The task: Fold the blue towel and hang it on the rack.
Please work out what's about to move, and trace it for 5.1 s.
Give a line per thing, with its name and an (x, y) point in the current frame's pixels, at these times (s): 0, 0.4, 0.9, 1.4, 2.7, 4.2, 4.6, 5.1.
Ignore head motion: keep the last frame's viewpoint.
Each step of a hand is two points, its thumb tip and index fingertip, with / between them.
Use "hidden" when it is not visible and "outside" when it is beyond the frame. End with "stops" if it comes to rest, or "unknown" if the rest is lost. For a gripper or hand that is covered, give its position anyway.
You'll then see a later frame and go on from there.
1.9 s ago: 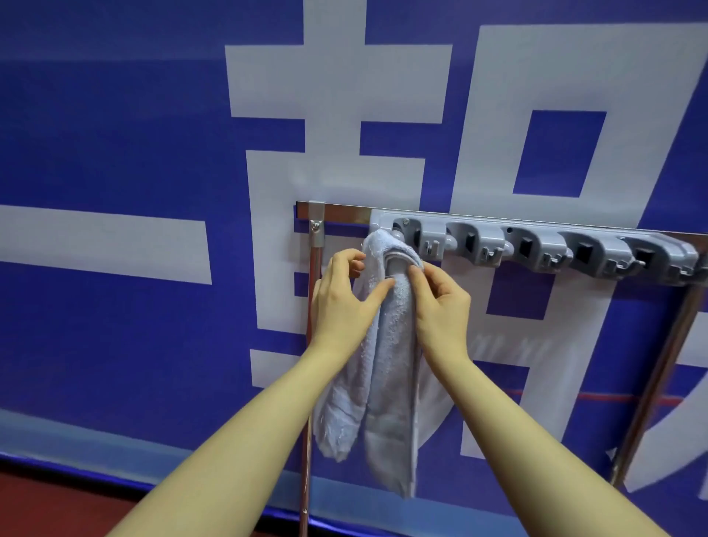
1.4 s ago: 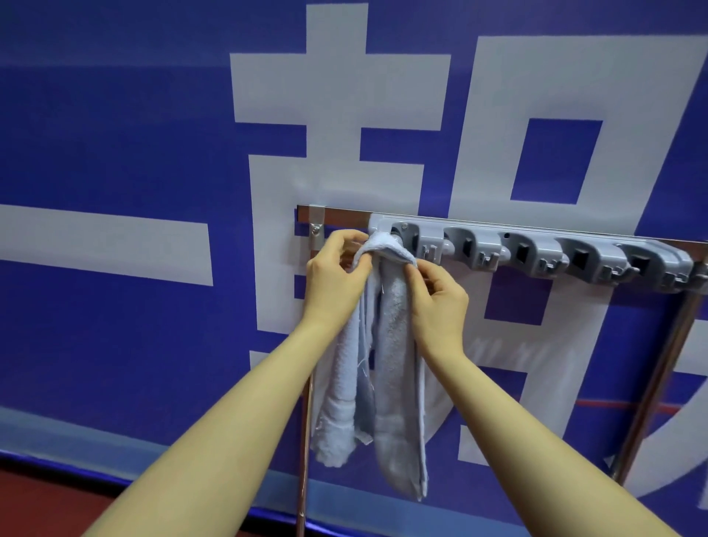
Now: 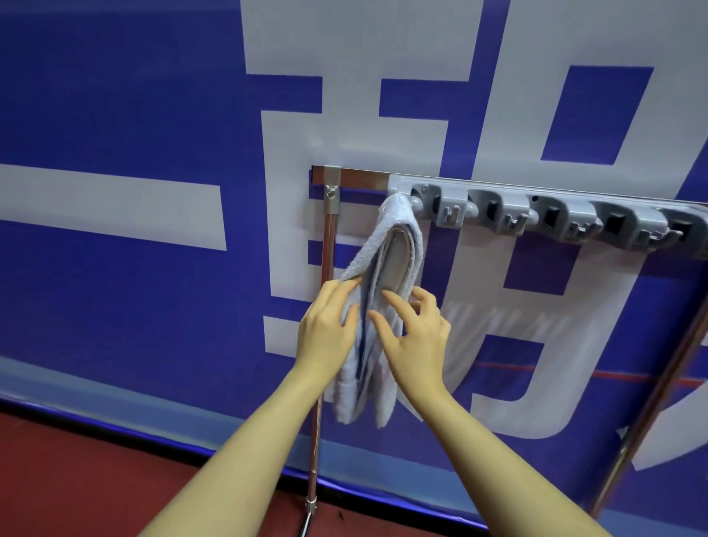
light blue towel: (374, 304) (368, 294) (387, 330) (382, 315) (402, 331) (385, 303) (388, 309) (408, 362)
left hand: (354, 303)/(356, 279) (352, 296)/(349, 277) (377, 310)/(377, 306) (348, 307)/(364, 289) (402, 318)/(388, 299) (390, 212)/(393, 190) (374, 292)/(373, 249) (389, 486)/(394, 423)
right hand: (373, 309)/(382, 295) (381, 294)/(378, 296) (391, 306)/(386, 297) (405, 298)/(403, 286) (400, 297)/(399, 301) (408, 209)/(399, 191) (407, 290)/(399, 244) (465, 502)/(448, 458)

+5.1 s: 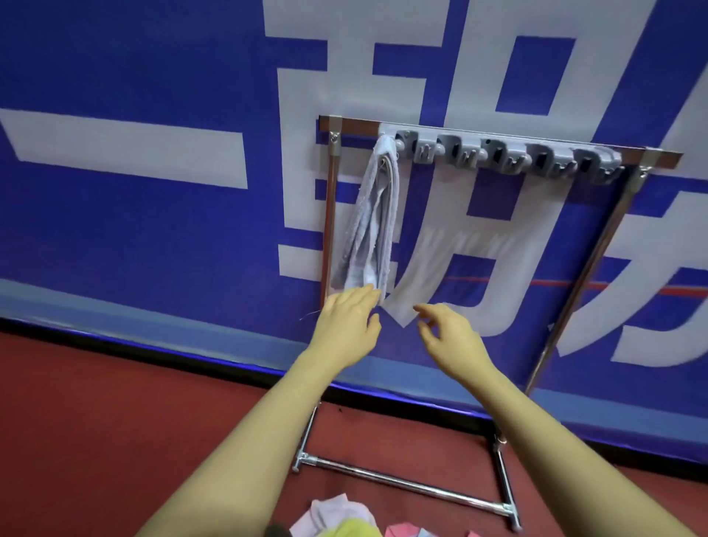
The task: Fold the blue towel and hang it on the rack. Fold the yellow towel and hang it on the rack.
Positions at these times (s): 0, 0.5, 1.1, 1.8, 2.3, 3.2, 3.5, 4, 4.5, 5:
yellow towel: (352, 529) (352, 529) (352, 529) (437, 527) (477, 437) (543, 479) (550, 443) (498, 419) (539, 483) (519, 449)
left hand: (375, 311)/(379, 280) (411, 395)/(412, 367) (419, 484)/(422, 471) (451, 529)/outside (441, 403)/(441, 417) (477, 333)/(489, 340) (465, 276)/(475, 286) (429, 303)/(430, 307) (489, 314)/(490, 327) (468, 270)/(473, 280)
right hand: (420, 322)/(413, 304) (442, 406)/(434, 391) (456, 510)/(454, 504) outside (469, 440)/(471, 436) (488, 321)/(493, 328) (513, 352)/(518, 355) (520, 329)/(522, 337) (500, 314)/(503, 305) (513, 307)/(508, 314)

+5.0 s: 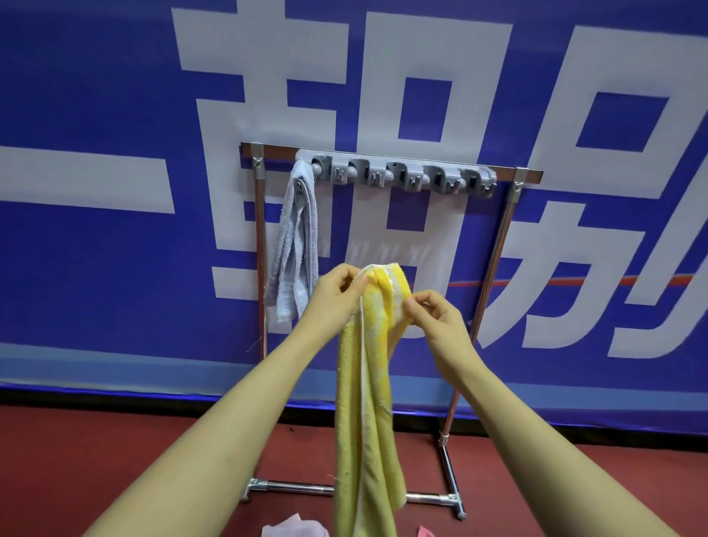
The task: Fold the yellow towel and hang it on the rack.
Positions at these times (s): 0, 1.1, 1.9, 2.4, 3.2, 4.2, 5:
yellow towel: (368, 404) (360, 411) (355, 403) (342, 409) (393, 426) (371, 432) (366, 424)
left hand: (366, 273)/(370, 281) (321, 273)/(328, 260) (344, 271)/(347, 275) (327, 293)/(341, 282) (386, 304)/(387, 304) (382, 312)/(387, 297) (377, 302)/(380, 298)
right hand: (403, 301)/(400, 308) (408, 327)/(414, 328) (401, 319)/(401, 319) (406, 308)/(402, 309) (392, 305)/(401, 292) (396, 302)/(393, 299) (399, 294)/(390, 287)

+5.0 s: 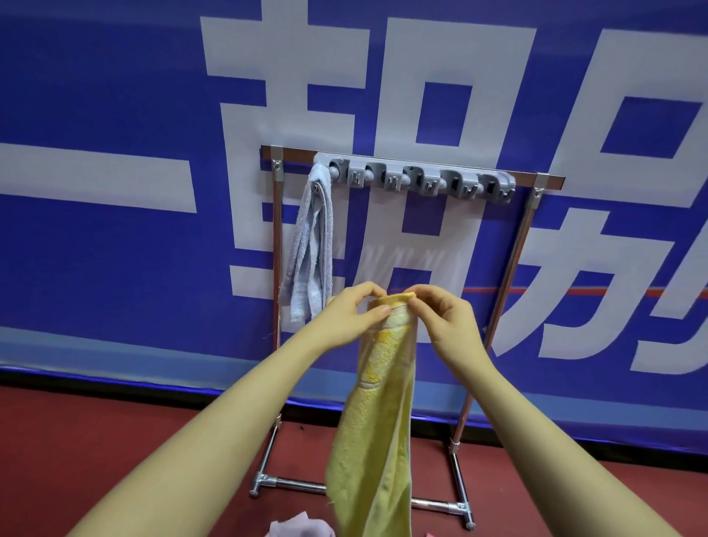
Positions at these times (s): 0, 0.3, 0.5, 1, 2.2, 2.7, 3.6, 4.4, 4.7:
yellow towel: (374, 426) (386, 406) (394, 402) (387, 412) (390, 426) (380, 424) (380, 415) (385, 400) (364, 375)
left hand: (390, 306)/(392, 302) (389, 310)/(382, 310) (370, 308)/(361, 316) (360, 286)/(364, 287) (382, 322)/(392, 311) (407, 308)/(404, 302) (390, 305)/(367, 269) (389, 318)/(370, 298) (384, 275)/(372, 267)
right hand: (411, 299)/(402, 291) (426, 284)/(417, 278) (447, 276)/(437, 272) (457, 290)/(453, 285) (441, 311)/(429, 300) (408, 312)/(408, 303) (421, 298)/(420, 290) (451, 264)/(452, 264) (441, 287)/(434, 279)

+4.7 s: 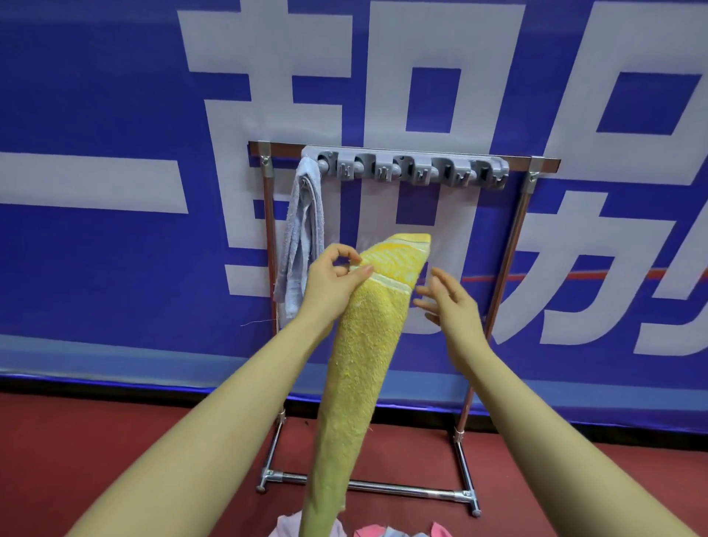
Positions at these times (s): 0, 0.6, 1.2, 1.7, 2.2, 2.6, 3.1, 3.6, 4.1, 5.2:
yellow towel: (356, 371) (363, 362) (397, 377) (375, 350) (373, 358) (377, 360) (406, 370) (396, 378) (407, 369) (396, 372)
left hand: (373, 268)/(361, 261) (343, 251)/(332, 245) (384, 318)/(366, 292) (388, 257)/(382, 252) (361, 251)/(358, 243) (359, 253)/(361, 242) (389, 292)/(384, 266) (402, 285)/(381, 264) (414, 272)/(403, 257) (404, 268)/(382, 248)
right hand: (433, 278)/(426, 270) (379, 315)/(396, 304) (418, 273)/(438, 274) (420, 290)/(427, 287) (397, 287)/(386, 288) (395, 290)/(406, 274) (419, 282)/(432, 266) (423, 286)/(441, 276) (433, 291)/(454, 268) (421, 286)/(422, 274)

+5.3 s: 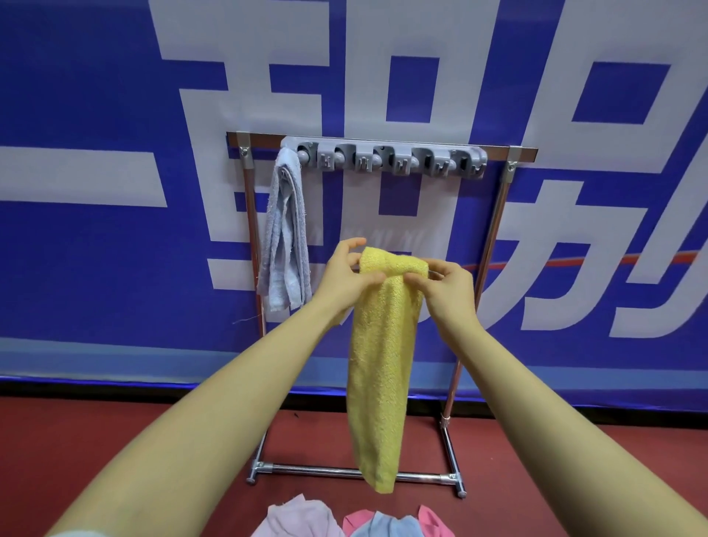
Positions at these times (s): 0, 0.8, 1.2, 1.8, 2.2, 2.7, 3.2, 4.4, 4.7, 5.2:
light blue towel: (284, 230) (284, 230) (284, 230) (284, 230) (284, 230) (284, 230) (284, 230) (271, 230) stops
yellow towel: (383, 360) (377, 360) (387, 361) (346, 328) (347, 332) (327, 259) (311, 223) (312, 234) (332, 236) (307, 228)
left hand: (387, 275)/(368, 243) (382, 251)/(378, 235) (375, 254)/(364, 239) (368, 247)/(366, 227) (348, 239)/(353, 236) (328, 165)/(335, 175) (316, 135)/(316, 147) (289, 173)/(279, 148) (276, 173)/(272, 154) (285, 161)/(280, 151)
right hand: (405, 273)/(405, 264) (400, 271)/(411, 265) (397, 271)/(402, 269) (384, 259)/(364, 267) (370, 233)/(365, 238) (353, 165)/(347, 168) (337, 149)/(331, 151) (323, 199)/(324, 193) (349, 202)/(342, 194) (316, 189)/(313, 193)

